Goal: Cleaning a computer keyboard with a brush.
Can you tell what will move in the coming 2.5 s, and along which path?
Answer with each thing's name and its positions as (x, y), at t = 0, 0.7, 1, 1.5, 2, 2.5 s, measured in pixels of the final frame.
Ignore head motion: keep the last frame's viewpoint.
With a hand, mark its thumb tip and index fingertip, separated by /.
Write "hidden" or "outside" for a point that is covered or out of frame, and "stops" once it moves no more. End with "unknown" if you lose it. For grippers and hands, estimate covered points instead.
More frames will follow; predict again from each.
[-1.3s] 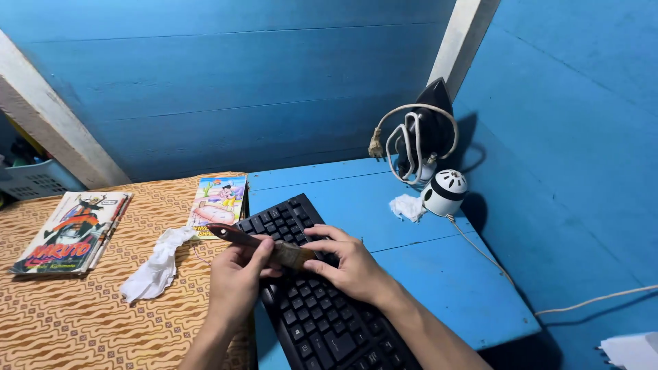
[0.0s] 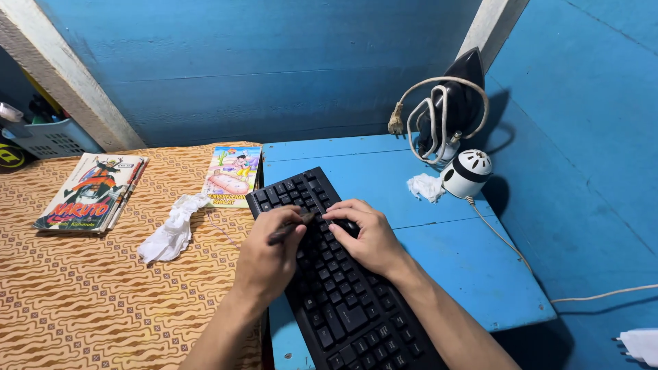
paintbrush with dark brown handle: (292, 226) (311, 232) (333, 266) (339, 265) (264, 289) (290, 327)
left hand: (301, 224)/(297, 214) (326, 250)/(321, 239) (348, 271)/(342, 259) (348, 277)/(342, 271) (273, 292)/(272, 275) (290, 327)/(283, 310)
right hand: (333, 226)/(326, 216) (336, 226)/(329, 221) (339, 225)/(331, 221) (338, 223)/(336, 211) (334, 218)/(335, 214) (338, 202)/(334, 203)

